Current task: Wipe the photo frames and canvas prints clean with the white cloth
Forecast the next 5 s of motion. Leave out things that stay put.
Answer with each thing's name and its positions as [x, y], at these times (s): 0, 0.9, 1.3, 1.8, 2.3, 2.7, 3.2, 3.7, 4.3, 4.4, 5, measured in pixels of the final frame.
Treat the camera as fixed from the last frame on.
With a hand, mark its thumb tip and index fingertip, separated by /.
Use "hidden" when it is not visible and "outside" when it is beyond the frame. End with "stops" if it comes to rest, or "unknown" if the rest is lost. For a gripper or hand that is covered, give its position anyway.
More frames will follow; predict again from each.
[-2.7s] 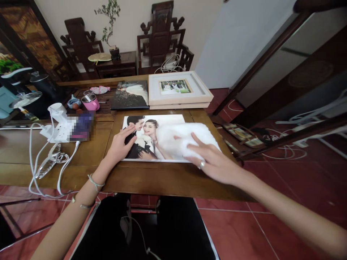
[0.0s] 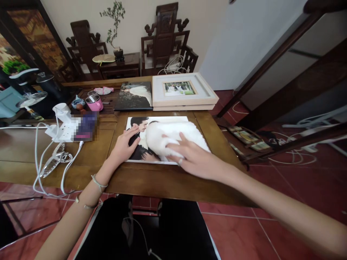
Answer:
white fluffy cloth: [175, 141] [167, 122] [170, 153] [161, 120] [169, 147] [154, 126] [172, 158] [145, 117] [191, 123] [194, 138] [186, 122]
left hand: [140, 139]/[143, 130] [139, 138]/[141, 128] [137, 138]/[141, 128] [136, 137]/[141, 128] [137, 137]/[142, 128] [131, 131]/[136, 119] [139, 136]/[142, 128] stops
right hand: [170, 155]/[162, 158] [158, 132]/[153, 134] [169, 174]/[158, 174] [150, 131]/[145, 132] [167, 167]/[156, 166] [145, 141]/[140, 142] [176, 179]/[166, 182] [131, 117]/[131, 123] [183, 124]/[178, 126] [189, 146]/[184, 150] [179, 126]/[173, 125]

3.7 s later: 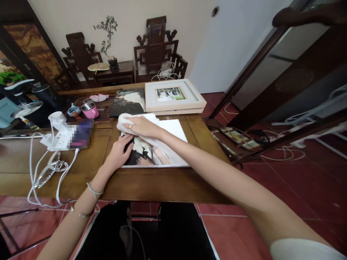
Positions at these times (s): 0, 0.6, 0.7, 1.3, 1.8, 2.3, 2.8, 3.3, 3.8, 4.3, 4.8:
white fluffy cloth: [138, 123] [181, 127] [185, 141] [177, 126] [185, 162] [183, 162] [180, 162] [168, 125] [170, 148] [172, 126] [174, 144]
right hand: [125, 124]/[125, 129] [174, 129]/[170, 130] [180, 150]/[177, 153] [170, 130]/[166, 129] [187, 182]/[192, 188] unknown

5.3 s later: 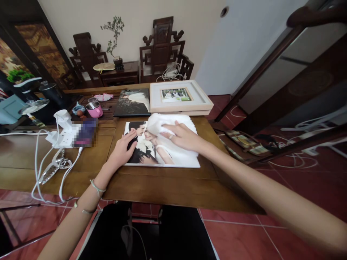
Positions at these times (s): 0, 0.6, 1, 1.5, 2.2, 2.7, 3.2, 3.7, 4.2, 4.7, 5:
white fluffy cloth: [171, 129] [165, 133] [167, 146] [162, 130] [166, 164] [151, 140] [172, 145] [144, 124] [191, 144] [184, 133] [180, 124]
left hand: [137, 142]/[140, 132] [137, 142]/[141, 133] [137, 142]/[141, 133] [137, 143]/[141, 133] [135, 142]/[141, 133] [129, 135]/[135, 126] [137, 143]/[141, 134] stops
right hand: [162, 133]/[158, 136] [158, 143]/[152, 144] [163, 165]/[150, 162] [155, 144]/[147, 142] [170, 190]/[154, 190] [146, 157]/[136, 155] [167, 159]/[161, 160] [133, 124]/[131, 127] [186, 157]/[181, 158] [180, 145]/[172, 143] [183, 137]/[167, 133]

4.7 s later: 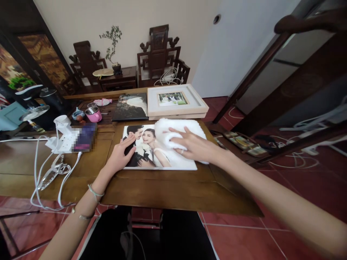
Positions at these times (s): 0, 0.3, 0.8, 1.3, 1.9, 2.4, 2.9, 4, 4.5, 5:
white fluffy cloth: [181, 136] [177, 128] [185, 148] [178, 133] [177, 136] [182, 160] [167, 130] [159, 127] [166, 170] [153, 127]
right hand: [178, 149]/[170, 147] [181, 141]/[165, 137] [200, 165]/[178, 162] [186, 143]/[169, 141] [181, 147]/[165, 143] [193, 181]/[169, 178] [169, 141]/[152, 140] [156, 138]/[144, 135] [176, 196]/[150, 190] [150, 138]/[139, 135]

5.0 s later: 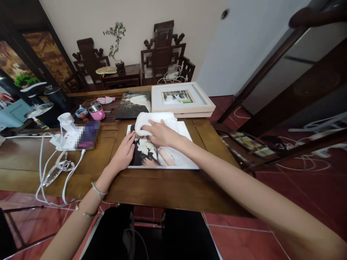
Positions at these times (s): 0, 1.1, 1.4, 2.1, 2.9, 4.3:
white fluffy cloth: [157, 126] [153, 153] [171, 158] [159, 125] [186, 147] [179, 125]
left hand: [135, 144]/[138, 134] [129, 138]/[133, 129] [136, 143]/[140, 134] [138, 146]/[140, 136] stops
right hand: [154, 137]/[143, 133] [157, 173]/[137, 173] [184, 179]/[160, 177] [157, 131]/[146, 129] [195, 164]/[174, 160] [183, 134]/[170, 134]

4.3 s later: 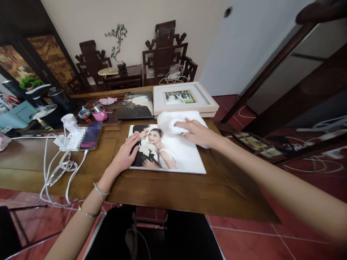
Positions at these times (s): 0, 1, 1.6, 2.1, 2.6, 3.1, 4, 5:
white fluffy cloth: [182, 126] [172, 130] [169, 137] [170, 159] [159, 124] [173, 173] [165, 166] [187, 128]
right hand: [185, 135]/[172, 134] [168, 142]/[155, 138] [170, 152]/[153, 147] [171, 182]/[149, 172] [156, 136]/[145, 132] [184, 201]/[154, 192] [184, 186]/[159, 188] [190, 136]/[177, 131]

